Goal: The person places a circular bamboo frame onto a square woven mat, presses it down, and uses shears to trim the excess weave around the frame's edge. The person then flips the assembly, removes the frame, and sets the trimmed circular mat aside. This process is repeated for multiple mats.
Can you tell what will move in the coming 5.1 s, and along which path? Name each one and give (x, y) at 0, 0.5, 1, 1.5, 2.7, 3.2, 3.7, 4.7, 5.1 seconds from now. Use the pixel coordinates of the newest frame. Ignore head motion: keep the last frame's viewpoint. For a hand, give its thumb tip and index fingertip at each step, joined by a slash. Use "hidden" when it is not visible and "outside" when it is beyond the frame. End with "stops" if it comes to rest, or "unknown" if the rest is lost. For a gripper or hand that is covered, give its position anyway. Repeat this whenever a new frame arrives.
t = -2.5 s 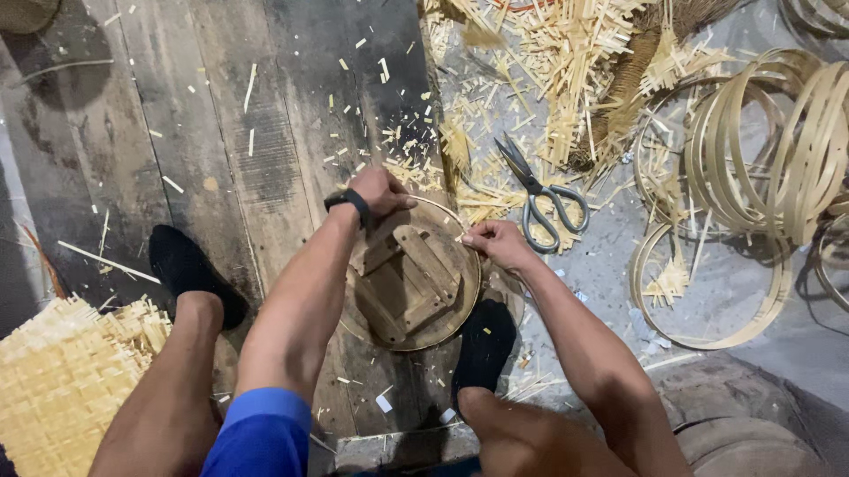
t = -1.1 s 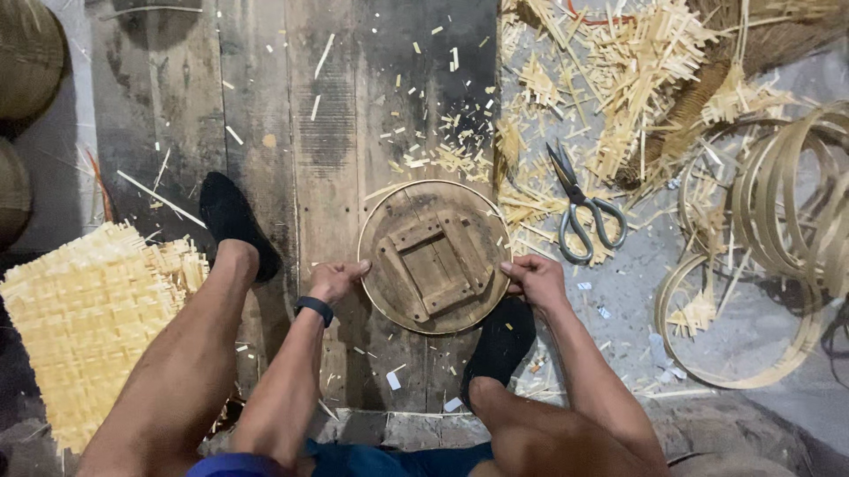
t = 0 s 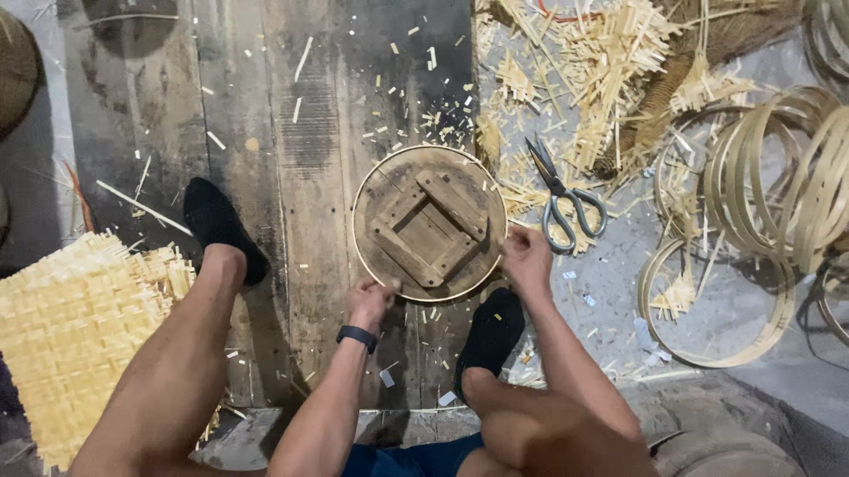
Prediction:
round wooden mold: (428, 225) (427, 182) (487, 251) (506, 267) (422, 192) stops
round woven bamboo tray: (428, 223) (389, 184) (359, 188) (363, 77) outside outside outside outside hidden
square woven bamboo mat: (80, 347) (80, 347) (80, 347) (80, 347) (80, 347) (101, 349) (100, 350) (123, 130) (424, 194)
left hand: (395, 284)/(385, 281) (374, 238)/(354, 225) (299, 205)/(308, 200) (355, 165)/(363, 161) (135, 353)/(153, 355) (189, 316)/(112, 321) (184, 319)/(137, 311) (150, 296)/(147, 284) (396, 272)/(394, 261)
right hand: (500, 237)/(511, 230) (402, 234)/(418, 211) (530, 265)/(504, 243) (549, 278)/(529, 257) (430, 293)/(426, 305) (441, 293)/(437, 304) (443, 292)/(439, 301) (478, 249)/(464, 256) (488, 208)/(499, 205)

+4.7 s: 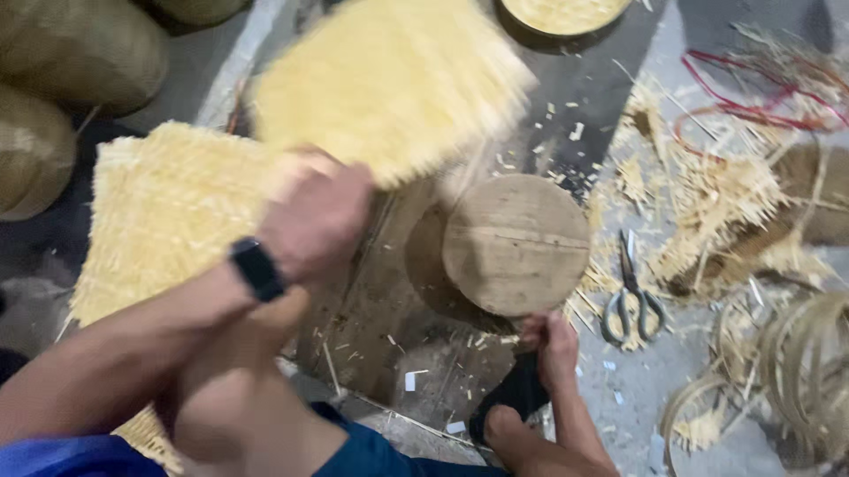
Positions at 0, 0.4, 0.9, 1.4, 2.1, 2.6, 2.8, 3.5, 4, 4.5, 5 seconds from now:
square woven bamboo mat: (391, 86) (529, 249) (528, 241) (577, 245) (539, 237) (518, 245) stops
thin bamboo hoop: (723, 431) (723, 431) (723, 431) (723, 431) (723, 431) (757, 446) (748, 448) outside (624, 291) (573, 321) (589, 311)
small blue-and-white tag: hidden hidden hidden hidden hidden hidden hidden outside (715, 348) (659, 327) (667, 334)
left hand: (354, 207)/(354, 197) (481, 299)/(482, 289) (458, 223)/(442, 211) (507, 280)/(513, 274) (471, 223)/(469, 190) (552, 314)/(569, 307) (556, 318)/(570, 312) (553, 293)/(558, 280) (518, 221)/(535, 236) (517, 227)/(506, 248) (510, 225)/(498, 248)
right hand: (556, 316)/(537, 316) (584, 285)/(591, 288) (589, 270)/(620, 271) (523, 278)/(541, 250) (520, 279)/(536, 248) (674, 414)/(724, 448) (657, 430)/(674, 447) outside (746, 340)/(712, 324) (682, 323)/(651, 329) (702, 333)/(678, 361)

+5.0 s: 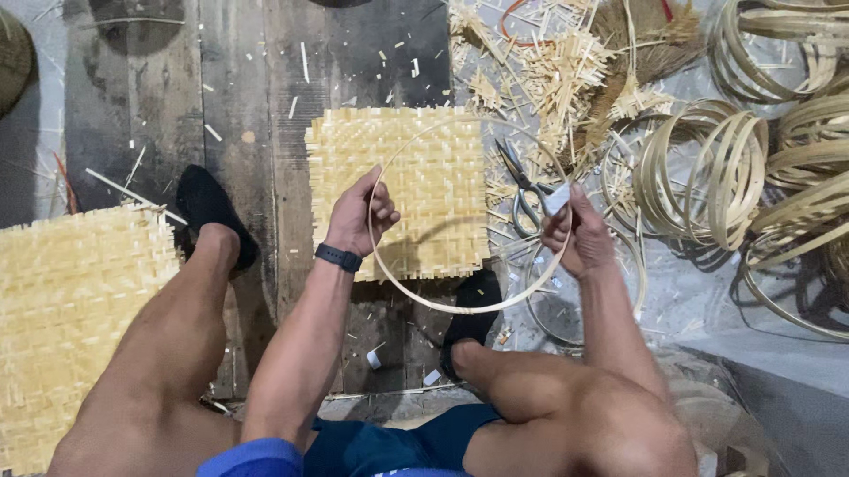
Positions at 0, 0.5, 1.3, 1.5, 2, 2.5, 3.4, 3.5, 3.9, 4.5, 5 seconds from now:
thin bamboo hoop: (471, 215) (469, 182) (456, 173) (473, 188) (454, 199) (421, 278) (363, 138) (346, 103) (381, 187) (390, 173) (401, 176)
small blue-and-white tag: (557, 199) (557, 165) (556, 173) (573, 222) (417, 296) (405, 321) stops
left hand: (376, 168)/(375, 196) (358, 148)/(361, 177) (350, 128)/(350, 165) (370, 124)/(384, 160) (396, 150)/(433, 175) (410, 138)/(415, 206) (289, 125)/(327, 139) (272, 127)/(300, 140) (311, 118)/(314, 145) (308, 173)/(316, 178) (332, 196)/(326, 189)
right hand: (580, 184)/(572, 219) (592, 177)/(584, 183) (628, 170)/(669, 141) (578, 155)/(587, 144) (506, 194)/(564, 116) (420, 207)/(463, 182) (533, 91)/(504, 107) (541, 111)/(502, 120) (523, 139)/(509, 121) (485, 180)/(491, 171) (482, 186)/(487, 178)

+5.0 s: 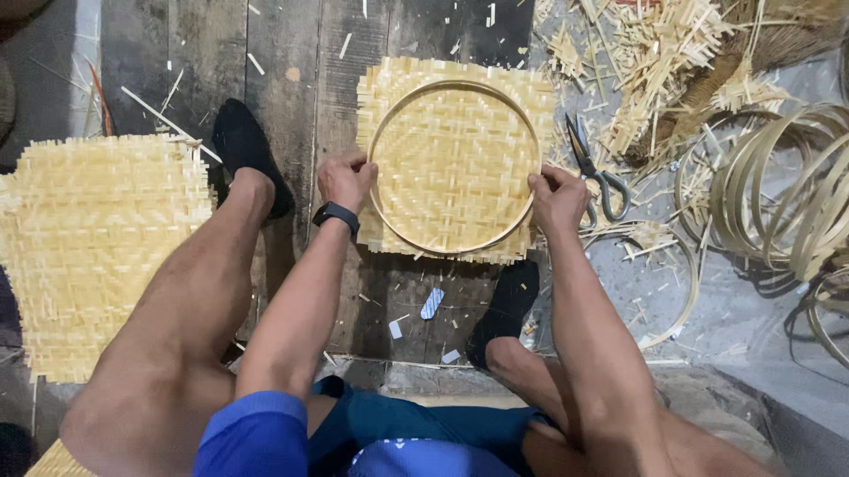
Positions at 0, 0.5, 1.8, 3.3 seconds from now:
left hand: (372, 166)/(366, 157) (375, 166)/(365, 159) (452, 91)/(446, 76) (449, 81)/(431, 93)
right hand: (534, 176)/(541, 168) (533, 175)/(541, 170) (409, 247)/(416, 196) (511, 108)/(502, 132)

